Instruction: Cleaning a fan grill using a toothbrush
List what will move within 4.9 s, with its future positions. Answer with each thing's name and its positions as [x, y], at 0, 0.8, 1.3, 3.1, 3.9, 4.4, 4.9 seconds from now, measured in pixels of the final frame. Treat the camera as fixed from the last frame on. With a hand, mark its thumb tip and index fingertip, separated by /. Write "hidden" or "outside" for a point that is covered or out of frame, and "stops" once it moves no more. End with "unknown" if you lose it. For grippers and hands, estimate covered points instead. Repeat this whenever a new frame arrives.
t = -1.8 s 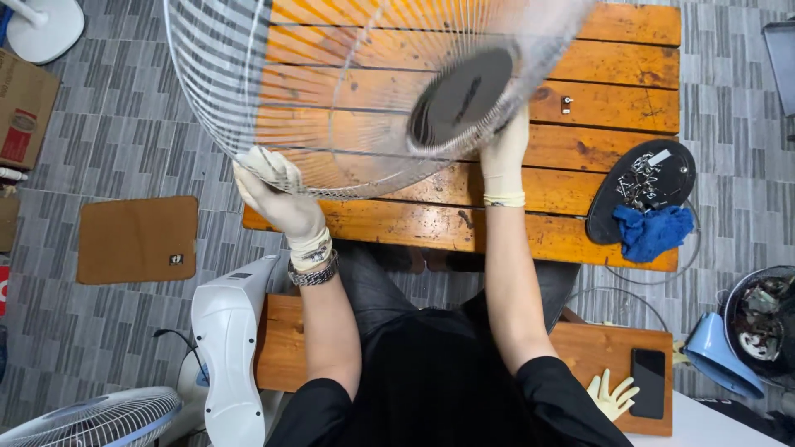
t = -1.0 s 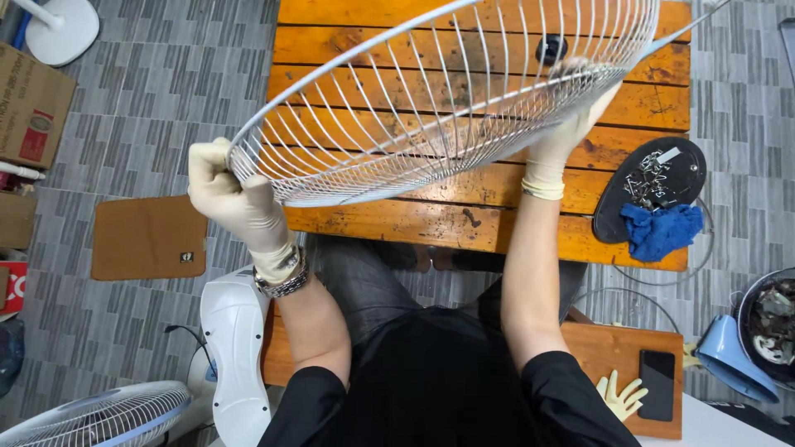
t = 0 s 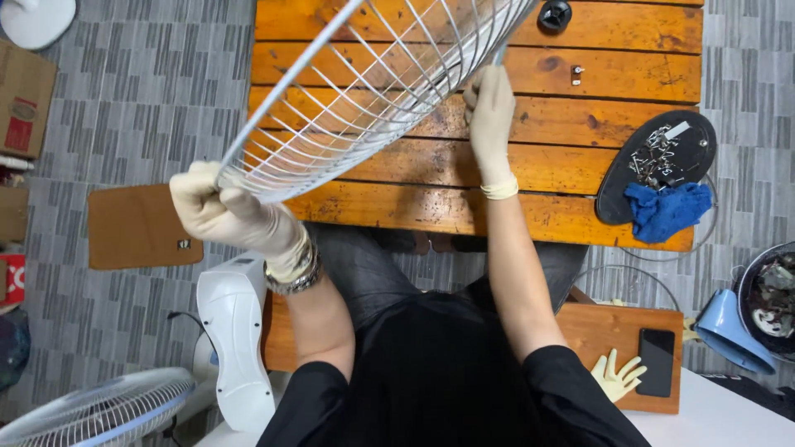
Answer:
white wire fan grill: [391, 87] [374, 88] [396, 109] [372, 184] [453, 105] [429, 94] [412, 88]
blue and white toothbrush: [502, 52] [500, 35] [527, 79] hidden [613, 86] [625, 61] [500, 80]
left hand: [232, 194]/[230, 194] [227, 176]/[237, 193] [258, 183]/[263, 198] [350, 237]/[330, 244] [309, 133]/[238, 114] [336, 163]/[336, 125] [371, 195]/[347, 150]
right hand: [493, 67]/[480, 92] [487, 56]/[476, 81] [493, 96]/[494, 71] unknown

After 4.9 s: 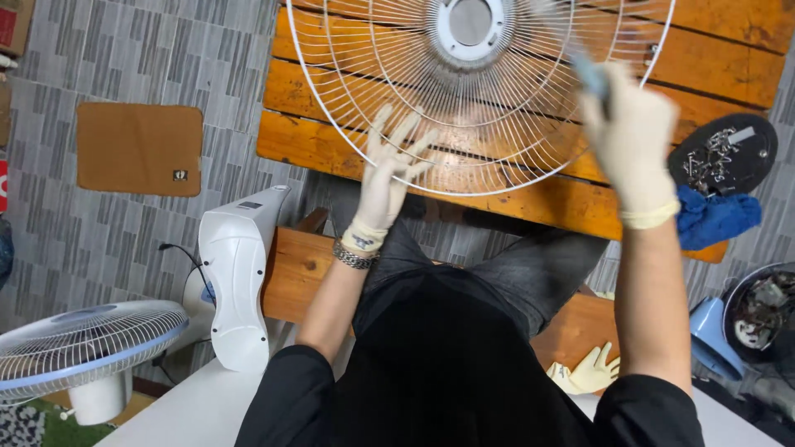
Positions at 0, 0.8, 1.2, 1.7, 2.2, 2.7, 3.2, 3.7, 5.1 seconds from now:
white wire fan grill: [476, 50] [498, 59] [502, 69] [504, 61] [508, 70] [509, 65] [508, 61] [520, 58] [477, 153]
blue and white toothbrush: [575, 56] [531, 15] [542, 30] [492, 93] [569, 36] [490, 83] [562, 27] [473, 53] hidden
left hand: [408, 165]/[387, 110] [415, 179]/[398, 194] [414, 183]/[396, 182] [402, 166]/[402, 127] [404, 165]/[407, 127] [396, 167]/[395, 135] [395, 166]/[409, 147] [400, 166]/[406, 134] [448, 165]/[448, 125]
right hand: [585, 94]/[597, 81] [546, 58]/[542, 9] [552, 63]/[554, 19] [507, 143]/[518, 139] [573, 80]/[593, 37] [498, 123]/[503, 81] [568, 65]/[579, 27] [496, 97]/[495, 57] unknown

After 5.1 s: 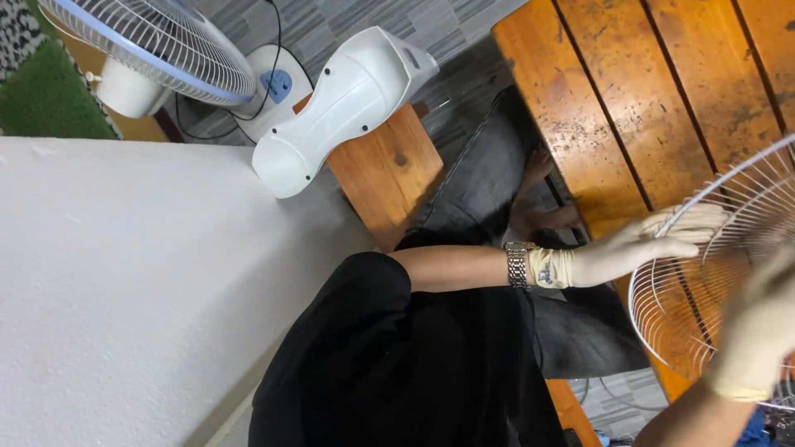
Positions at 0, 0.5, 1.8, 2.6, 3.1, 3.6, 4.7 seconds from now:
white wire fan grill: [733, 273] outside outside outside outside outside outside
left hand: [695, 256]/[724, 215] [645, 197]/[682, 172] [607, 206]/[626, 179] [628, 214]/[638, 183] [612, 208]/[624, 180] [636, 208]/[649, 198] [669, 203]/[682, 190]

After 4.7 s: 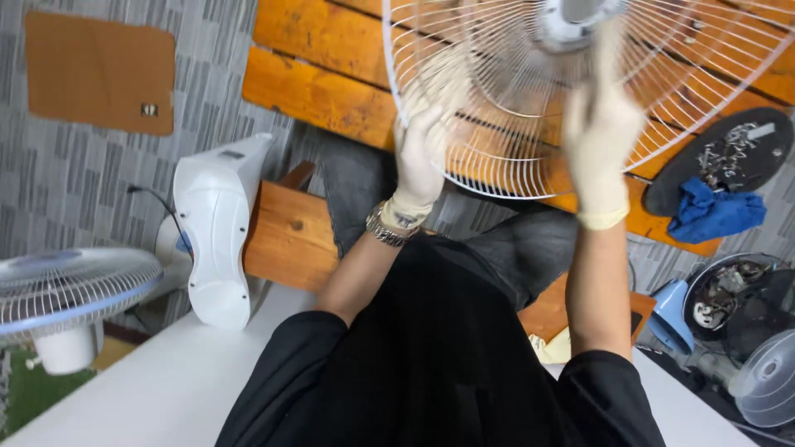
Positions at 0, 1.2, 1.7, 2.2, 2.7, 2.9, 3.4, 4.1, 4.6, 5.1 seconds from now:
white wire fan grill: [578, 56] [581, 19] [578, 17] [579, 7] outside outside [581, 23] [538, 36] [520, 45] [520, 53]
blue and white toothbrush: hidden [570, 6] outside outside [521, 48] outside [632, 17] [616, 91] [578, 125] [561, 152]
left hand: [433, 113]/[435, 95] [425, 129]/[420, 108] [423, 127]/[419, 111] [425, 130]/[418, 100] [419, 116]/[404, 135] [419, 118]/[408, 127] [419, 121]/[421, 98] [402, 149]/[396, 124] [389, 151]/[382, 127] [387, 152]/[378, 128]
right hand: [596, 84]/[615, 28] [584, 77]/[596, 21] [605, 70]/[623, 10] [612, 60]/outside [538, 108]/[542, 82] [650, 53]/outside [618, 83]/[649, 33] [592, 148]/[623, 100] [559, 174]/[590, 128] [549, 198]/[567, 158]

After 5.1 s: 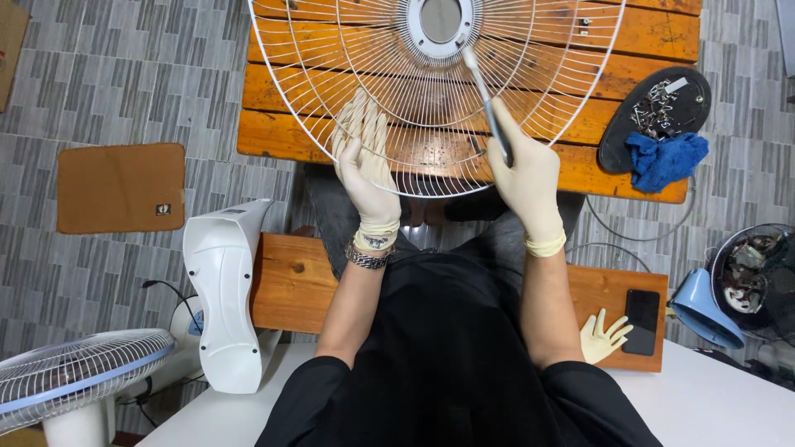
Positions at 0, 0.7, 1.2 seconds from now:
white wire fan grill: [437, 47] [428, 38] [406, 2]
blue and white toothbrush: [486, 102] [516, 84] [544, 77]
left hand: [355, 148]/[345, 132] [354, 137]/[347, 125] [343, 94]/[342, 66]
right hand: [492, 146]/[491, 103] [525, 119]/[524, 90] [549, 116]/[552, 93]

